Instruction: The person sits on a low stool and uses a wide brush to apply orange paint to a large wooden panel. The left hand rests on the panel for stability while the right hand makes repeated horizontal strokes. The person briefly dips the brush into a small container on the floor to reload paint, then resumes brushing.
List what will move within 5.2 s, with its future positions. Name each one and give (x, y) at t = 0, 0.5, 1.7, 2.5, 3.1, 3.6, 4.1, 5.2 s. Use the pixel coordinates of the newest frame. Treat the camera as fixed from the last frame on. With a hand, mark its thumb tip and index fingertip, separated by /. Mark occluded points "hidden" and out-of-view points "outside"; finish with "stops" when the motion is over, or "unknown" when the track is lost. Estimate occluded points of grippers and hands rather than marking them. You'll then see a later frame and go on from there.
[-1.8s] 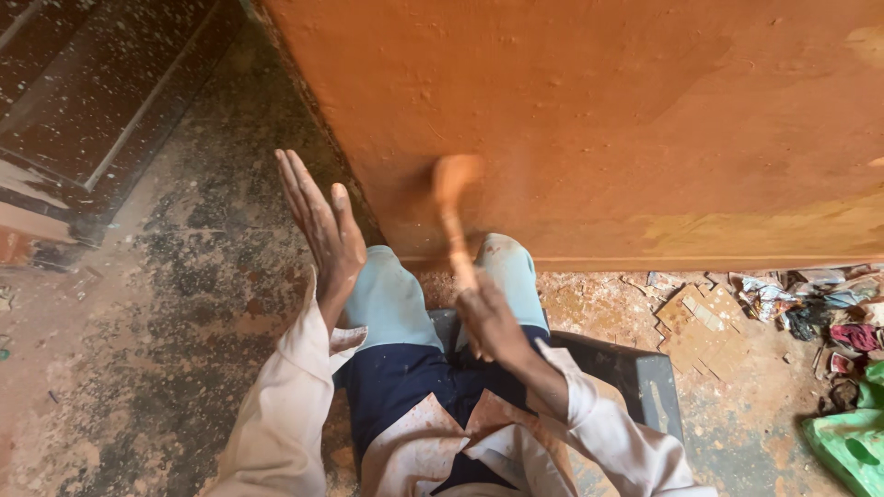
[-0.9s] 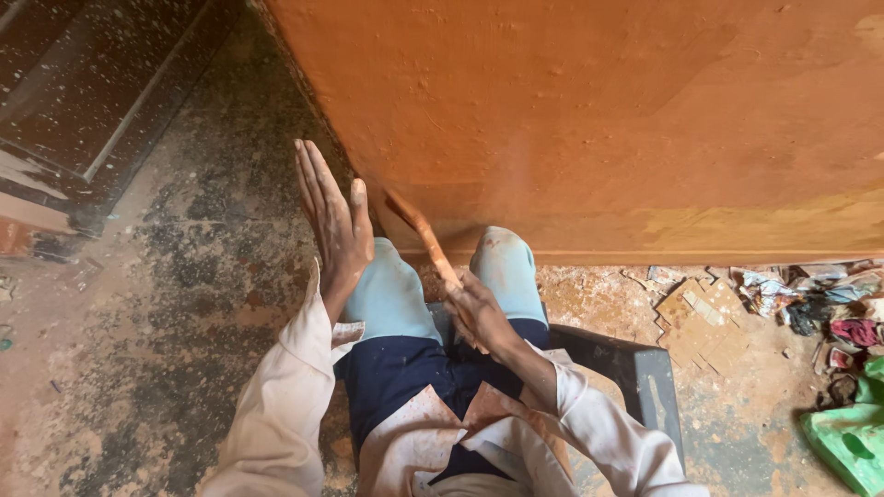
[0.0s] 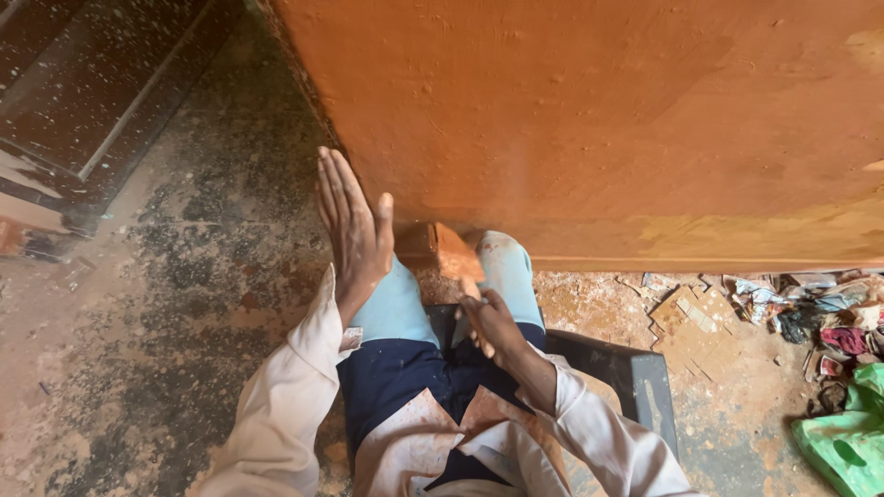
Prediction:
wide paintbrush with wooden handle: (457, 262) (532, 104) (415, 211) (420, 235) (524, 217) (508, 229) (523, 226) (474, 233)
left hand: (385, 191)/(331, 151) (394, 200)/(346, 150) (315, 178)/(261, 140) (351, 188)/(297, 145) (362, 191)/(311, 145) (344, 189)/(293, 146) (411, 208)/(373, 158) (408, 209)/(371, 159)
right hand: (466, 293)/(466, 292) (518, 236)/(550, 167) (462, 284)/(456, 223) (450, 315)/(452, 252) (497, 286)/(530, 228) (480, 294)/(513, 237) (511, 302)/(532, 233) (493, 315)/(483, 241)

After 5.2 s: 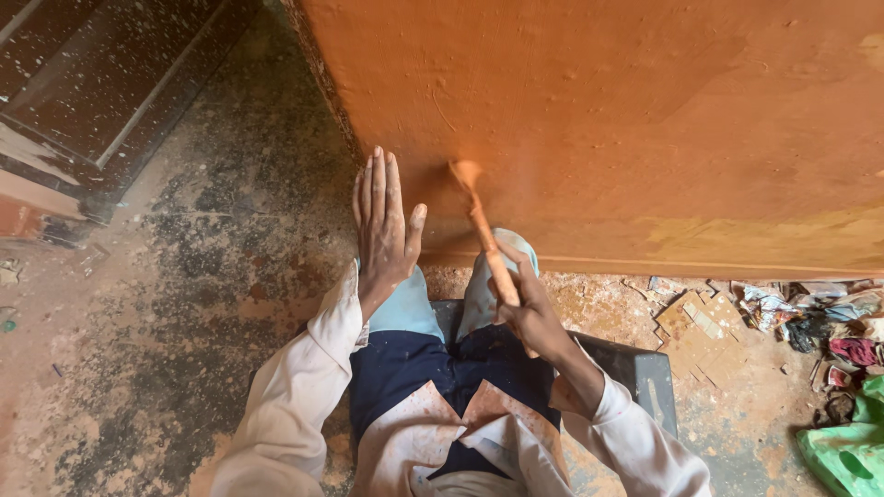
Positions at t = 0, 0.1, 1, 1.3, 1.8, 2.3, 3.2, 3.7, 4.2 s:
wide paintbrush with wooden handle: (483, 232) (495, 227) (508, 220) (649, 231) (502, 225) (602, 218) (611, 220) (610, 216) (527, 218)
left hand: (421, 205)/(387, 156) (421, 207)/(389, 156) (419, 203)/(385, 154) (419, 203)/(383, 154) (417, 200)/(380, 149) stops
right hand: (499, 313)/(493, 241) (514, 311)/(515, 243) (516, 303)/(527, 233) (585, 277)/(653, 241) (506, 304)/(516, 231) (561, 279)/(605, 227) (568, 271)/(622, 214) (568, 274)/(619, 222) (529, 299)/(539, 229)

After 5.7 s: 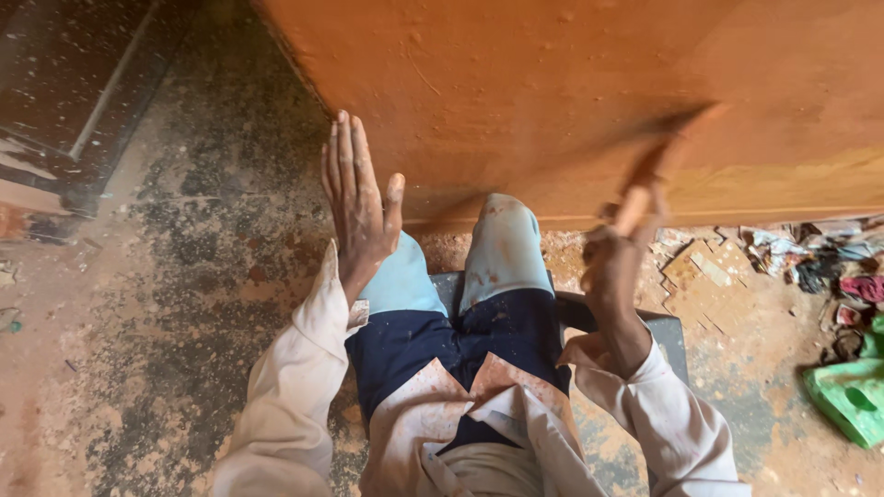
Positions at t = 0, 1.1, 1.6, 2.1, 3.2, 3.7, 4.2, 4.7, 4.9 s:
wide paintbrush with wooden handle: (646, 177) (501, 194) (704, 211) (466, 215) (430, 225) (397, 186) (619, 203) (544, 189) (671, 195)
left hand: (397, 174)/(353, 121) (395, 176)/(347, 121) (393, 176)/(346, 121) (389, 175)/(343, 121) (345, 156)/(291, 108) (340, 151)/(284, 109) (374, 166)/(324, 114) (387, 173)/(331, 124) (387, 172)/(330, 123)
right hand: (593, 238)/(652, 186) (521, 283)/(525, 209) (666, 223)/(726, 212) (493, 300)/(488, 231) (427, 285)/(428, 241) (418, 276)/(406, 230) (569, 243)/(569, 235) (532, 245)/(528, 252) (627, 225)/(624, 225)

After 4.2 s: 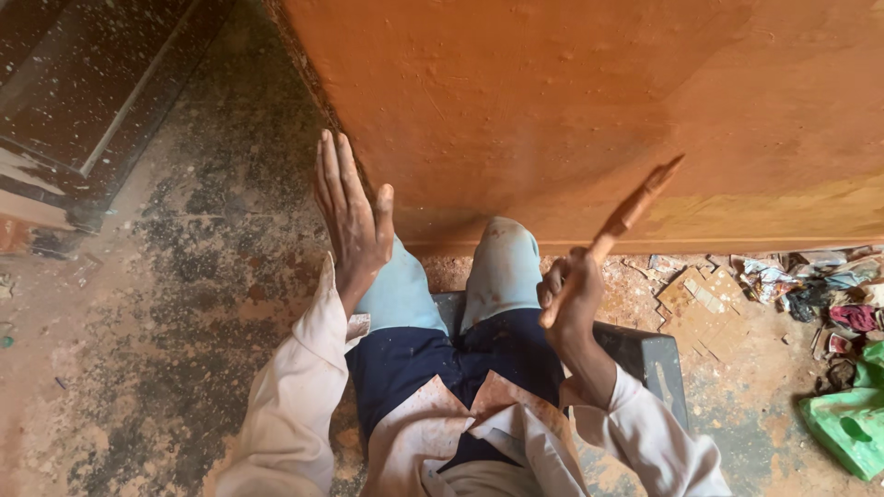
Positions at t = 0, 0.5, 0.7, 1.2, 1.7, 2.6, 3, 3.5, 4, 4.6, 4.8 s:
wide paintbrush with wooden handle: (617, 225) (546, 211) (667, 219) (486, 222) (566, 220) (538, 209) (457, 243) (440, 175) (377, 189) (407, 236) (504, 216)
left hand: (384, 186)/(339, 136) (396, 192)/(344, 146) (396, 192)/(344, 145) (397, 193)/(347, 145) (402, 193)/(350, 145) (373, 181)/(322, 134) (365, 186)/(316, 140) (360, 189)/(325, 133) (312, 178)/(267, 127) (306, 174)/(258, 131) (321, 177)/(272, 133)
right hand: (569, 263)/(569, 256) (534, 264)/(530, 271) (625, 247)/(622, 246) (501, 293)/(497, 288) (544, 257)/(539, 257) (511, 251)/(512, 239) (455, 279)/(454, 265) (421, 246)/(438, 200) (371, 259)/(396, 209) (414, 294)/(427, 247) (485, 271)/(501, 235)

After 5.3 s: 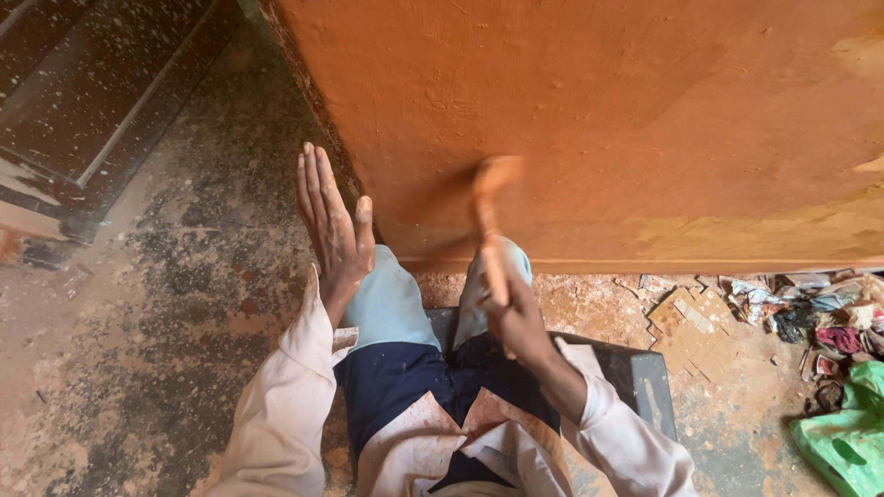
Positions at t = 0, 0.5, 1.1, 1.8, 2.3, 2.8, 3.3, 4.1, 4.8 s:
wide paintbrush with wooden handle: (488, 224) (688, 220) (524, 225) (649, 213) (681, 215) (482, 243) (747, 118) (729, 145) (490, 172)
left hand: (363, 196)/(316, 151) (377, 200)/(333, 153) (380, 203)/(337, 152) (378, 200)/(336, 152) (373, 201)/(327, 152) (373, 205)/(326, 156) (390, 209)/(348, 158) (395, 211)/(354, 160) (384, 208)/(342, 158)
right hand: (485, 299)/(491, 251) (632, 257)/(701, 239) (546, 295)/(539, 237) (631, 264)/(658, 226) (631, 262)/(695, 232) (509, 329)/(507, 266) (689, 251)/(750, 179) (665, 256)/(727, 168) (494, 282)/(497, 202)

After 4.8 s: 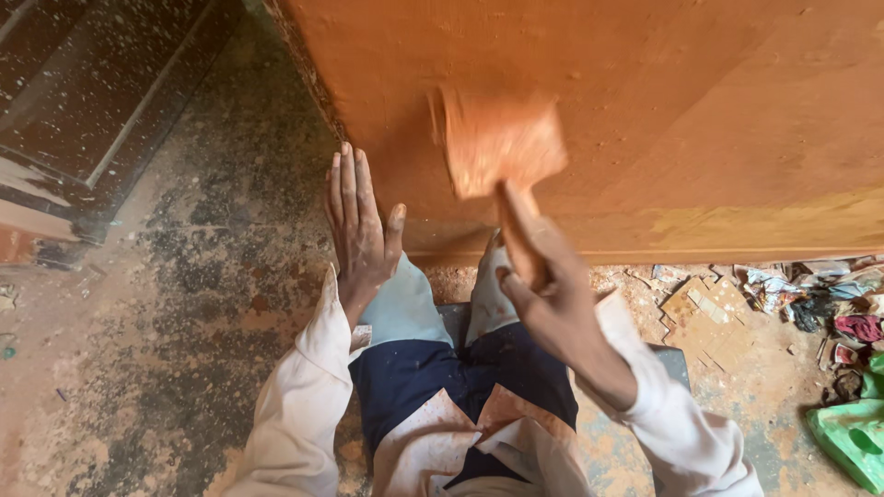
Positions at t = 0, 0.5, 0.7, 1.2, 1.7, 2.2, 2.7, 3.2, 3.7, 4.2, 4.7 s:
wide paintbrush with wooden handle: (508, 168) (457, 253) (479, 198) (569, 184) (590, 222) (442, 201) (414, 214) (622, 226) (471, 202) (629, 190) (394, 215)
left hand: (399, 204)/(357, 153) (391, 200)/(351, 150) (393, 202)/(352, 151) (393, 203)/(354, 154) (380, 201)/(339, 154) (340, 190)/(292, 152) (352, 191)/(301, 151) (354, 188)/(307, 146) (353, 189)/(307, 146) (360, 189)/(312, 145) (347, 188)/(298, 146)
right hand: (511, 279)/(516, 199) (446, 311)/(451, 249) (471, 280)/(481, 205) (547, 278)/(537, 243) (541, 257)/(549, 234) (460, 261)/(444, 243) (430, 278)/(424, 245) (579, 261)/(582, 230) (484, 260)/(471, 261) (592, 244)/(575, 241) (422, 279)/(416, 268)

